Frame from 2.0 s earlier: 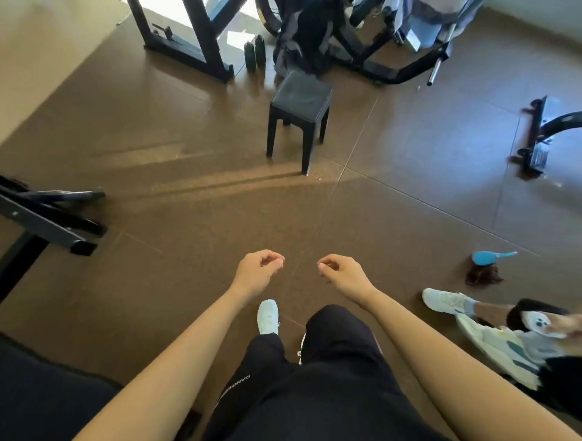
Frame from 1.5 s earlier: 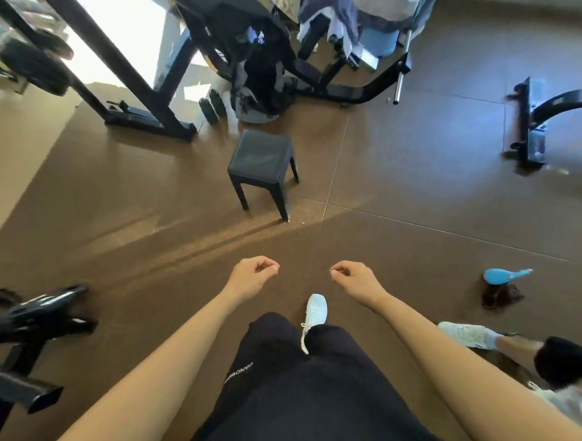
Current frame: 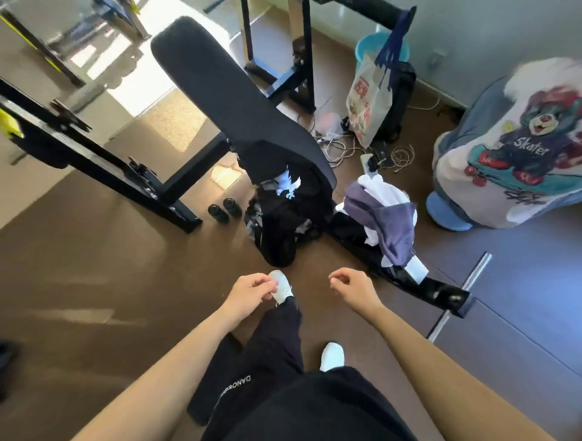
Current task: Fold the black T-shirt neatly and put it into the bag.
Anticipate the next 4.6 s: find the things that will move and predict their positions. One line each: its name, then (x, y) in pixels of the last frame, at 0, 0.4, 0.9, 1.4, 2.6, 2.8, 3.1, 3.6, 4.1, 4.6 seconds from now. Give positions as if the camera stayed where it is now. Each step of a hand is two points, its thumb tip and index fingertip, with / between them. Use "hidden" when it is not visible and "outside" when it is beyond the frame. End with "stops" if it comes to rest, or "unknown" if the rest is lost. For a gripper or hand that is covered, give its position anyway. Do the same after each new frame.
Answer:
black T-shirt with eagle print: (284, 182) (284, 182) (284, 182) (278, 180) (275, 163) (272, 156) (264, 150) (245, 121) stops
left hand: (271, 285)/(276, 289) (247, 190)/(253, 192) (245, 159)/(236, 169) (261, 138)/(262, 133) (221, 141)/(226, 148) (224, 126)/(223, 132) (211, 125)/(209, 126) (174, 75)/(176, 79) (177, 82)/(181, 89) (178, 112)/(180, 116)
right hand: (334, 284)/(328, 284) (291, 191)/(288, 191) (263, 167)/(261, 159) (261, 147)/(257, 138) (272, 95)/(269, 97) (272, 83)/(274, 90) (266, 67)/(269, 74) (247, 31)/(246, 41) (229, 86)/(230, 72) (194, 97)/(183, 83)

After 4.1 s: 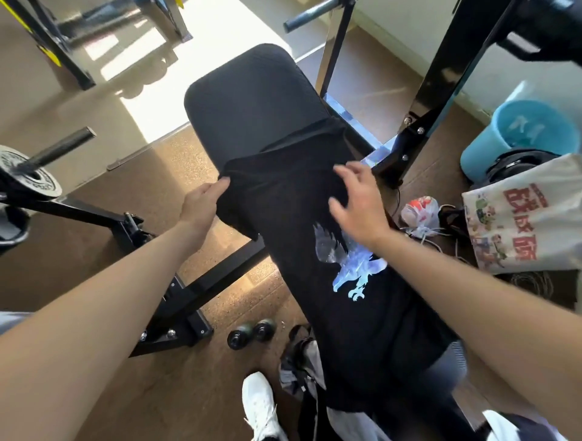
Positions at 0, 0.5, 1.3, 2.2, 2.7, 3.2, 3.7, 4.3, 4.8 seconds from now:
black T-shirt with eagle print: (341, 264) (335, 256) (324, 259) (351, 251) (351, 251) (352, 247) (361, 236) (350, 263) (346, 263)
left hand: (228, 179)/(231, 188) (215, 220)/(216, 221) (168, 216)/(170, 225) (246, 184)/(248, 179) (343, 165)/(348, 158) (360, 147)/(335, 126) (378, 125)/(400, 110) (320, 165)/(331, 174) (316, 207)/(316, 209)
right hand: (332, 201)/(338, 170) (255, 214)/(240, 182) (208, 303)/(219, 306) (296, 293)/(287, 292) (364, 225)/(386, 206) (350, 224)/(382, 195) (351, 225)/(384, 194) (359, 233)/(385, 201) (365, 214)/(367, 216)

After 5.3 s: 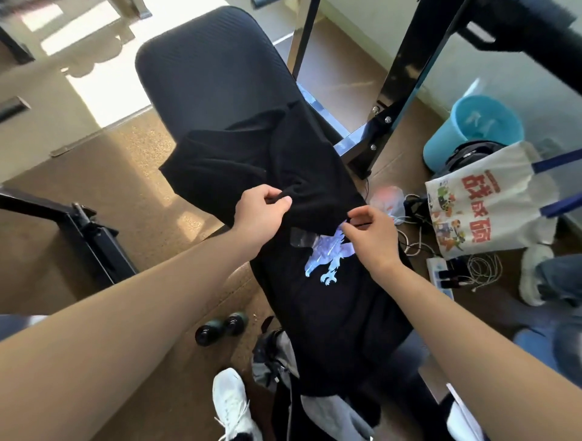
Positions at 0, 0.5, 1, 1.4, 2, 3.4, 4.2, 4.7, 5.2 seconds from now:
black T-shirt with eagle print: (314, 246) (315, 242) (313, 229) (312, 222) (307, 214) (313, 242) (315, 242) (312, 229) (286, 201)
left hand: (289, 199)/(286, 198) (257, 183)/(254, 175) (240, 170)/(238, 139) (231, 154)/(221, 121) (232, 151)/(214, 106) (290, 354)/(283, 349) (299, 383)/(296, 386) (263, 371)/(256, 357) (144, 218)/(149, 210)
right hand: (344, 227)/(346, 215) (309, 183)/(297, 168) (323, 109)/(311, 109) (332, 98)/(311, 90) (308, 59)/(305, 67) (414, 323)/(416, 323) (436, 309)/(441, 308) (469, 266)/(466, 271) (453, 106)/(449, 122)

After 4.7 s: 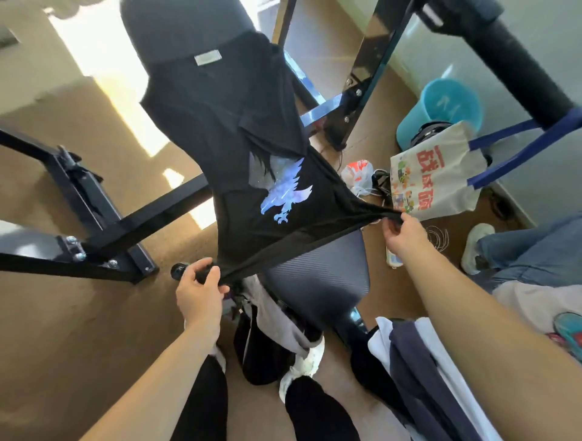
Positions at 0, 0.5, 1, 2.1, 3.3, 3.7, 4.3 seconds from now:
black T-shirt with eagle print: (264, 168) (237, 135) (237, 128) (233, 130) (306, 252) (312, 261) (309, 278)
left hand: (214, 268)/(210, 259) (123, 133)/(127, 126) (104, 81)/(92, 71) (226, 202)/(228, 205) (261, 293)/(244, 291) (266, 240)/(248, 228) (249, 262)/(245, 279)
right hand: (388, 212)/(389, 218) (375, 74)/(374, 88) (340, 17)/(336, 24) (304, 167)/(309, 169) (283, 308)/(279, 306) (296, 320)/(295, 316) (317, 350)/(317, 345)

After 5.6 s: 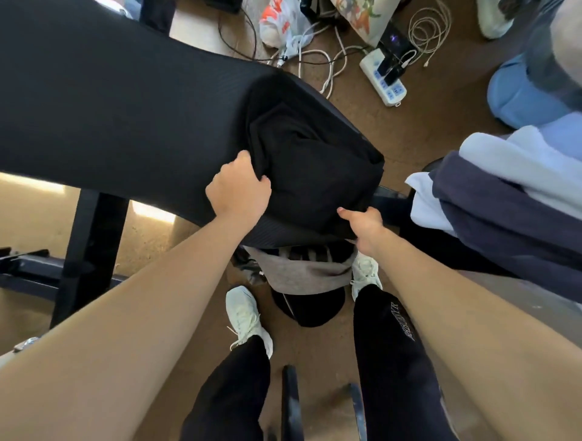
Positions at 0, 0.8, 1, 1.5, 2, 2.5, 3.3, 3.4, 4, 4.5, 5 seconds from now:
black T-shirt with eagle print: (314, 164) (287, 211) (297, 218) (332, 305) (351, 377) (342, 347) outside outside outside outside (362, 406)
left hand: (260, 174)/(247, 170) (259, 230)/(269, 226) (288, 223)/(274, 226) (326, 310)/(336, 297) (333, 363)/(341, 357) (316, 331)/(292, 315) outside/(325, 434) outside outside outside outside/(331, 422)
right hand: (335, 210)/(349, 209) (272, 243)/(273, 219) (297, 253)/(289, 227) (353, 320)/(352, 292) (356, 397)/(356, 357) (361, 332)/(363, 321) outside/(370, 434) outside/(364, 439) outside outside (348, 415)/(348, 389)

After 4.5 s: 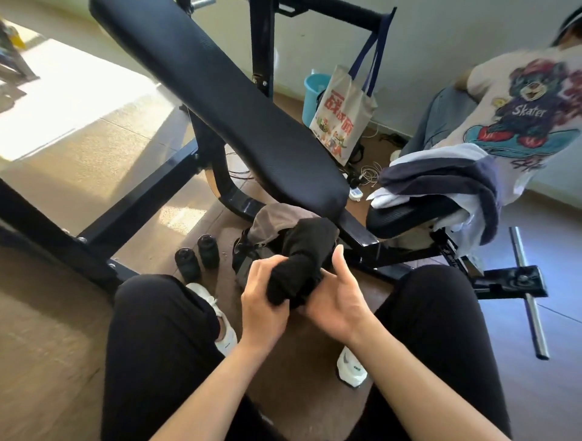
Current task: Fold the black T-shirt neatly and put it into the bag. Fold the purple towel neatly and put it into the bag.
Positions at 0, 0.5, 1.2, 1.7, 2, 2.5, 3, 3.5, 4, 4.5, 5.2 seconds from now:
black T-shirt with eagle print: (303, 259) (349, 274) (315, 226) (310, 213) (282, 242) (283, 262) (289, 270) (286, 272) hidden hidden hidden
grey and black backpack: (271, 236) (271, 236) (284, 254) (282, 242) (283, 237) (281, 244) (282, 248) (281, 246) (287, 243) (306, 243) (306, 243)
left hand: (286, 284)/(287, 262) (319, 306)/(326, 287) (286, 276)/(281, 277) (260, 259)/(253, 254) (274, 273)/(257, 249) (269, 293)/(277, 287) (264, 293)/(273, 292) (267, 290)/(275, 287) (271, 285)/(279, 282) (314, 247)/(317, 247) (384, 238)/(393, 241)
right hand: (335, 248)/(297, 258) (339, 277)/(338, 266) (310, 235)/(315, 208) (307, 225)/(315, 199) (291, 253)/(281, 224) (284, 268)/(279, 243) (280, 278)/(276, 260) (272, 275)/(275, 267) (287, 273)/(286, 260) (373, 227)/(373, 224) (482, 173)/(481, 169)

